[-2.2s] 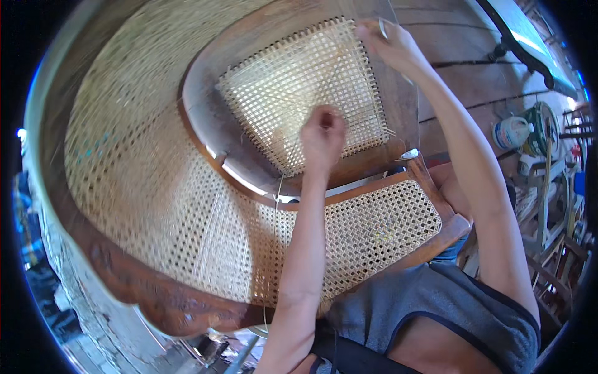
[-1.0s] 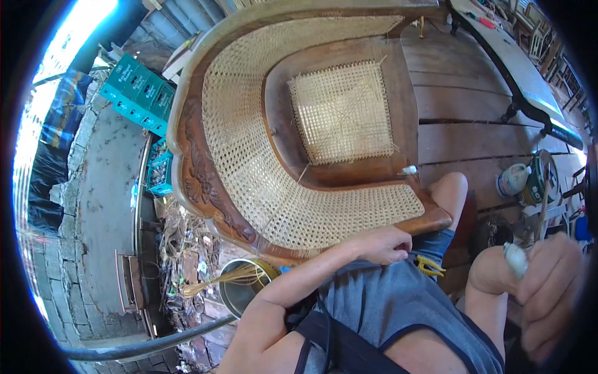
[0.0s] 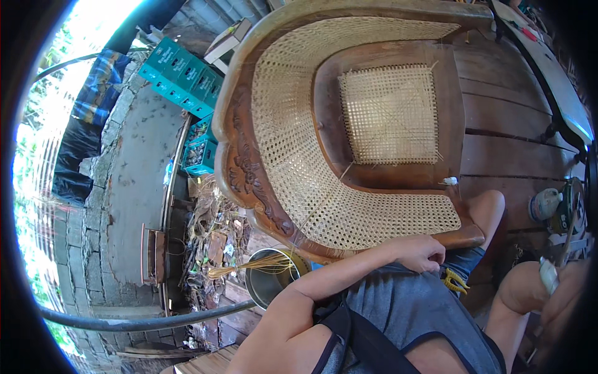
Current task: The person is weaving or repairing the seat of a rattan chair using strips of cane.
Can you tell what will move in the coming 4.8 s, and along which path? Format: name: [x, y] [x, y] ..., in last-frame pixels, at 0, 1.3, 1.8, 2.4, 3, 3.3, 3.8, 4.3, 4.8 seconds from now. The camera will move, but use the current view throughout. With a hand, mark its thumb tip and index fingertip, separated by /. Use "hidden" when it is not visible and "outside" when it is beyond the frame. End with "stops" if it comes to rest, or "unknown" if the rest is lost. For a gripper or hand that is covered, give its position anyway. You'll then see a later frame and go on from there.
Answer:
small metal weaving tool with wrapped handle: [548, 276] [469, 191] [451, 165] [455, 110] [423, 100] [419, 99] [419, 99] [429, 94] [460, 66]
long thin cane strip: [461, 98] [465, 107] [458, 82] [458, 81] [409, 93] [408, 93] [409, 96] [417, 90] [434, 72]
left hand: [434, 267]/[435, 261] [423, 96]/[421, 94] [427, 97]/[424, 93] [423, 98]/[421, 94] [407, 101]/[407, 101] [408, 104]/[408, 107] [407, 104]/[406, 107] [411, 104]/[408, 104] [414, 105]/[411, 101]
right hand: [545, 313]/[540, 337] [469, 172]/[458, 179] [447, 153]/[445, 159] [456, 113]/[458, 114] [429, 101]/[431, 98] [428, 102]/[428, 99] [425, 96]/[428, 97] [424, 96]/[437, 97] [447, 64]/[463, 70]

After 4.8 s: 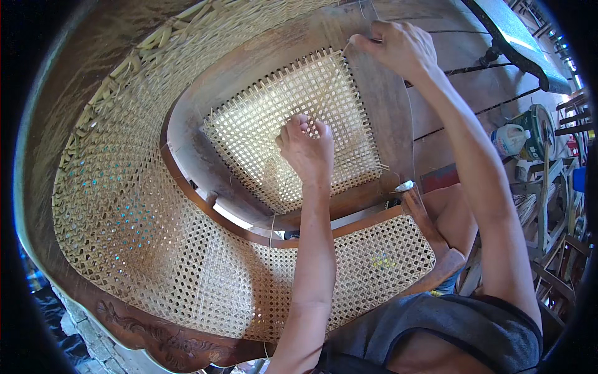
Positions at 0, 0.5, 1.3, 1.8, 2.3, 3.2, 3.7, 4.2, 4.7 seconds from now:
small metal weaving tool with wrapped handle: [376, 39] [326, 103] [319, 106] [314, 109] [321, 105] [358, 39] [335, 77] [328, 88] [322, 97]
long thin cane strip: [336, 65] [313, 109] [307, 114] [310, 112] [316, 108] [332, 79] [317, 83] [310, 104] [314, 102]
left hand: [314, 123]/[308, 118] [304, 116]/[305, 115] [301, 118]/[301, 122] [303, 115]/[304, 122] [310, 111]/[308, 118] [310, 120]/[309, 119] [311, 93]/[312, 90] [306, 107]/[306, 111] [309, 107]/[308, 113]
right hand: [355, 44]/[380, 42] [340, 101]/[347, 102] [326, 109]/[328, 110] [328, 101]/[328, 101] [332, 95]/[330, 90] [353, 46]/[374, 46] [345, 80]/[357, 77] [333, 98]/[330, 95] [332, 88]/[330, 86]

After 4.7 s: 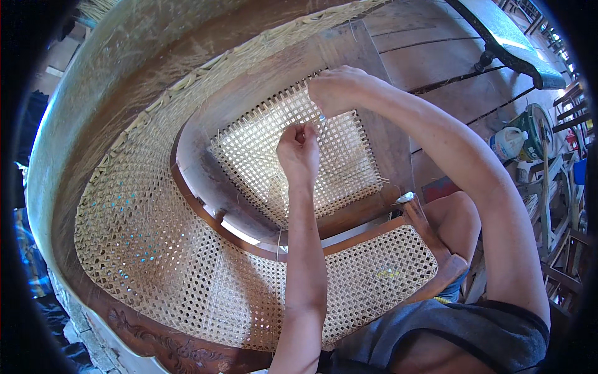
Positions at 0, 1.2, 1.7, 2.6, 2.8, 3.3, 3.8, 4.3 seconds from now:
small metal weaving tool with wrapped handle: [322, 116] [348, 87] [339, 95] [325, 110] [328, 109] [334, 93] [341, 77] [349, 60]
long thin cane strip: [316, 121] [327, 94] [317, 117] [316, 114] [319, 113] [317, 110] [322, 113] [330, 88]
left hand: [311, 126]/[310, 132] [318, 105]/[317, 101] [308, 121]/[310, 123] [307, 118]/[305, 118] [308, 117]/[307, 117] [311, 115]/[310, 116] [322, 116]/[315, 115] [319, 121]/[314, 119]
right hand: [332, 107]/[330, 105] [341, 88]/[360, 84] [335, 108]/[335, 109] [337, 100]/[338, 98] [339, 100]/[339, 99] [331, 101]/[327, 98] [335, 108]/[344, 101] [342, 70]/[365, 64]

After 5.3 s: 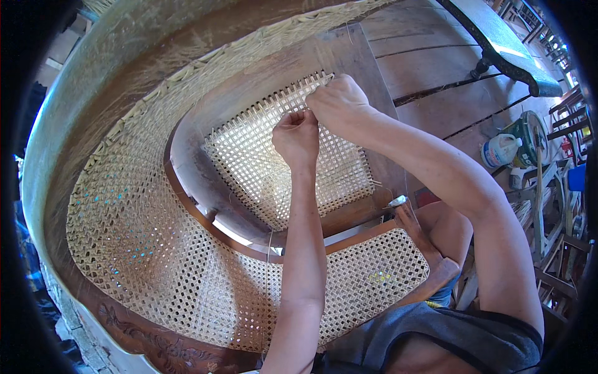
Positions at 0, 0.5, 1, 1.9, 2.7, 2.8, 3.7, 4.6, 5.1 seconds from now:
long thin cane strip: [309, 108] [317, 107] [336, 75] [312, 100] [330, 76] [330, 78] [322, 88] [326, 87] [330, 73]
left hand: [309, 111]/[307, 116] [317, 111]/[313, 114] [319, 113]/[311, 111] [314, 103]/[313, 108] [327, 90]/[328, 94] [326, 85]/[330, 90] [317, 91]/[316, 97] [319, 94]/[317, 97] [325, 97]/[320, 95]
right hand: [327, 109]/[329, 111] [325, 103]/[334, 98] [342, 68]/[363, 66] [332, 103]/[332, 104] [347, 66]/[365, 66] [345, 68]/[363, 68] [337, 86]/[336, 86] [338, 84]/[338, 79] [348, 61]/[368, 59]

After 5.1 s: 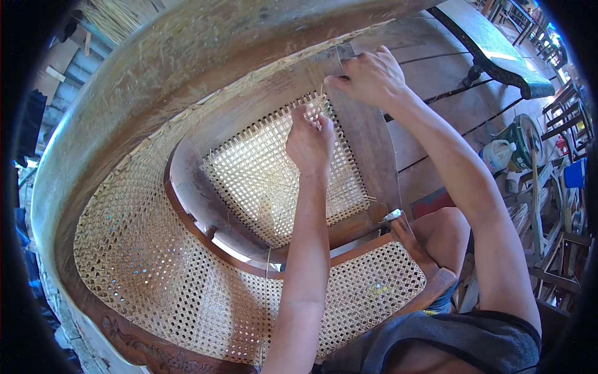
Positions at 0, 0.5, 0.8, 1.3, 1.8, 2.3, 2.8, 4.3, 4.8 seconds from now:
small metal weaving tool with wrapped handle: [343, 78] [325, 97] [324, 97] [322, 98] [322, 99] [328, 96] hidden [339, 108] [340, 111]
long thin cane strip: [321, 92] [318, 101] [315, 103] [317, 104] [314, 101] [319, 100] stops
left hand: [318, 115]/[312, 113] [309, 102]/[317, 108] [311, 103]/[316, 110] [311, 105]/[314, 111] [314, 109]/[314, 110] [315, 108]/[315, 105] [314, 107]/[315, 107] [320, 103]/[320, 107] [319, 104]/[322, 110]
right hand: [339, 79]/[359, 76] [337, 96]/[339, 94] [330, 93]/[329, 95] [333, 99]/[331, 90] [335, 98]/[334, 88] [346, 93]/[342, 87] [337, 98]/[338, 96] [342, 114]/[328, 99] [341, 118]/[327, 102]

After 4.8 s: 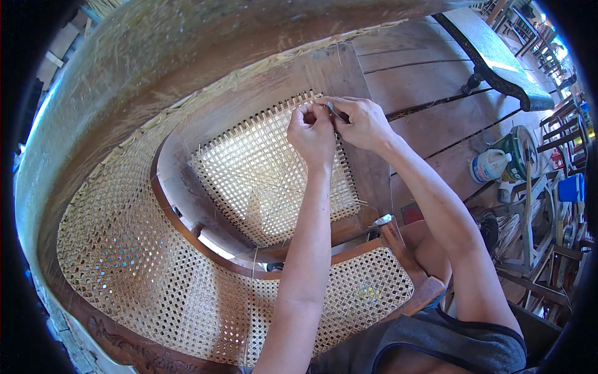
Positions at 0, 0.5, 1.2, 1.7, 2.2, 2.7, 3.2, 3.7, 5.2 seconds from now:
small metal weaving tool with wrapped handle: [337, 112] [333, 111] [329, 100] [331, 95] [328, 88] [324, 94] [340, 73] [330, 87] [338, 97]
long thin cane strip: [317, 100] [318, 99] [319, 98] [317, 94] [318, 91] [317, 86] [317, 92] stops
left hand: [316, 103]/[318, 109] [319, 101]/[320, 108] [317, 101]/[318, 108] [322, 100]/[317, 105] [320, 98]/[318, 103] [321, 103]/[313, 105] [320, 102]/[311, 107] [323, 102]/[315, 109] [311, 84]/[306, 90]
right hand: [337, 119]/[324, 101] [338, 119]/[325, 100] [340, 114]/[332, 101] [332, 97]/[326, 84] [325, 90]/[326, 82] [322, 78]/[325, 71] [318, 82]/[324, 79] [320, 88]/[329, 88] [323, 106]/[317, 95]

